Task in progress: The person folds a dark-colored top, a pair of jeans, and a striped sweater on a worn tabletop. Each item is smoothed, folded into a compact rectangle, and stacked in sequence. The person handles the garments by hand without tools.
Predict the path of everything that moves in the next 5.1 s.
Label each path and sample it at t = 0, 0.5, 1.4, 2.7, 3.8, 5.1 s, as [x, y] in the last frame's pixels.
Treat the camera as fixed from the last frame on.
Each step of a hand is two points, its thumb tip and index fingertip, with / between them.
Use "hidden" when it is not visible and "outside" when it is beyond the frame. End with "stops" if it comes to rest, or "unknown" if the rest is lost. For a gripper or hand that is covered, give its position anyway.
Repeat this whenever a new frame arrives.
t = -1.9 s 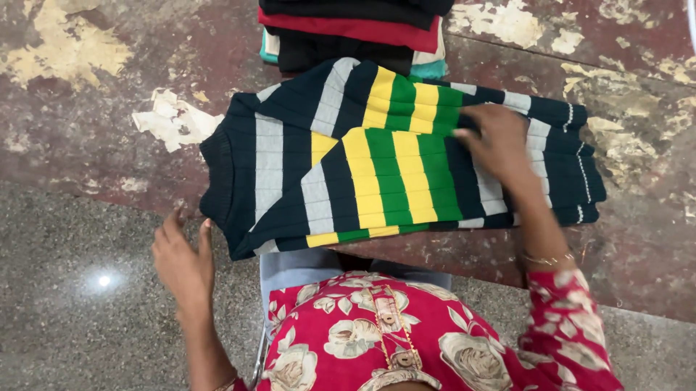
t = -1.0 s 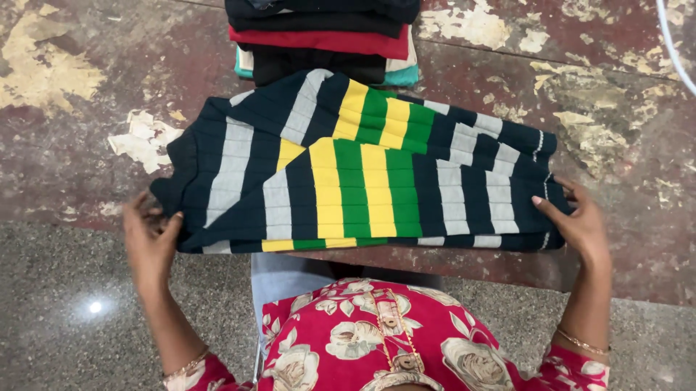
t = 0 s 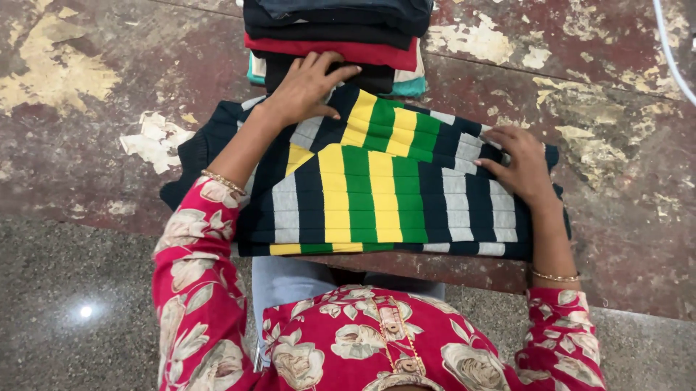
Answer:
left hand: [334, 116]/[353, 77] [315, 133]/[336, 129] [311, 106]/[315, 88] [266, 131]/[245, 101] [204, 216]/[161, 193] [238, 252]/[171, 220]
right hand: [478, 162]/[489, 136] [484, 169]/[490, 148] [349, 94]/[353, 117] [360, 95]/[365, 72] [553, 224]/[571, 207] [531, 247]/[572, 224]

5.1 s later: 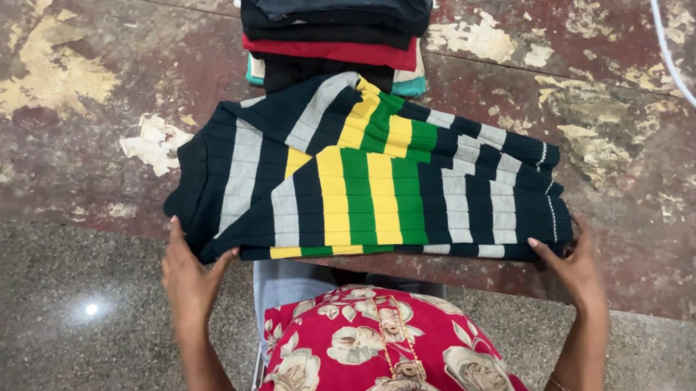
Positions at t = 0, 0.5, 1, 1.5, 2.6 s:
striped navy, grey, yellow and green sweater: [370, 174] [373, 170] [382, 150] [380, 132] [296, 98]
left hand: [240, 250]/[172, 219] [208, 239]/[163, 214] [190, 114]/[174, 94] [276, 108]/[244, 82] [306, 141]/[305, 129]
right hand: [534, 241]/[576, 217] [552, 238]/[582, 207] [600, 162]/[594, 159] [538, 154]/[576, 142] [172, 92]/[139, 59]

